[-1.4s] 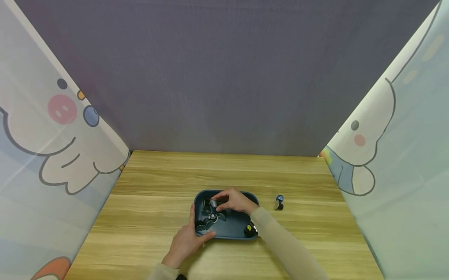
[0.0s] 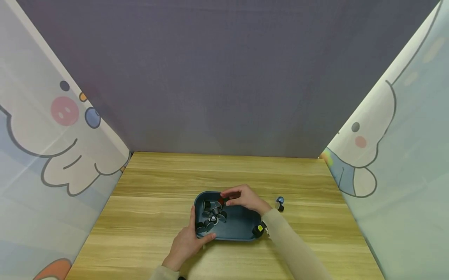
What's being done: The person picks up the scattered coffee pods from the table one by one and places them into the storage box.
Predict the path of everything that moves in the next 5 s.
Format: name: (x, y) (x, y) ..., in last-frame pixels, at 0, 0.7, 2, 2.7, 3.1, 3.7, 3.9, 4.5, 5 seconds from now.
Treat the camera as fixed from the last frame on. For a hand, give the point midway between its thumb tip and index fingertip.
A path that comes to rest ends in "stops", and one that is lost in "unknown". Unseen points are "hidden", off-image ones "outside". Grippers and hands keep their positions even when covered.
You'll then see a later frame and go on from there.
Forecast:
black coffee pod with white lid: (281, 208) hidden (279, 206) (281, 208) (282, 208) (281, 203) (281, 201) (277, 196) (268, 191)
right hand: (223, 202) (254, 197) (279, 209) (278, 213) (280, 212) (281, 206) (280, 204) (277, 199) (266, 194)

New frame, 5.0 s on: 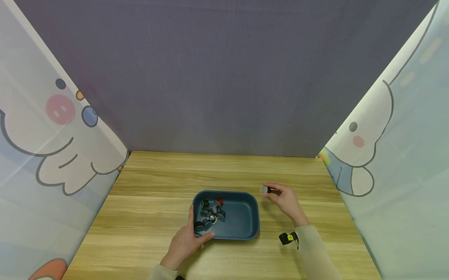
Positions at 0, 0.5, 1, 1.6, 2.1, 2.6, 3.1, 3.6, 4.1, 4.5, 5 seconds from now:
black coffee pod with white lid: (266, 190) (252, 182) (239, 178) (231, 184) (221, 197) (219, 214) (215, 229) stops
right hand: (265, 193) (251, 185) (238, 181) (228, 188) (220, 201) (217, 218) (217, 219) (217, 216) (223, 208) (232, 203) (248, 199)

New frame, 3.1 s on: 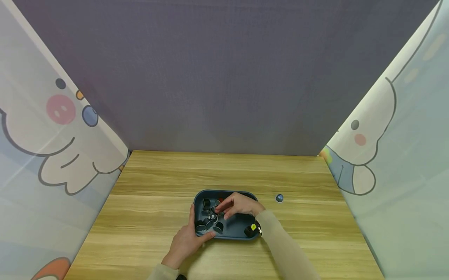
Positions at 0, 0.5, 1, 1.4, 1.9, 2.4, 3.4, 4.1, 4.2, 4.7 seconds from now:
right hand: (218, 219) (218, 215) (224, 207) (232, 202) (249, 198) (270, 191) (280, 198) (278, 201) stops

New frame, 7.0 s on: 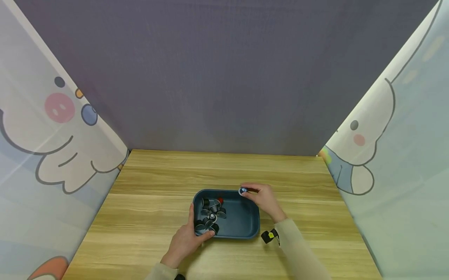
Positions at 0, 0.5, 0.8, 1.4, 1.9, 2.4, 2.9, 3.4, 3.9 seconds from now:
blue coffee pod: (243, 191) (233, 188) (229, 187) (222, 196) (221, 212) (222, 217) (222, 226) stops
right hand: (240, 193) (230, 190) (227, 189) (220, 199) (218, 215) (218, 218) (217, 215) (223, 207) unknown

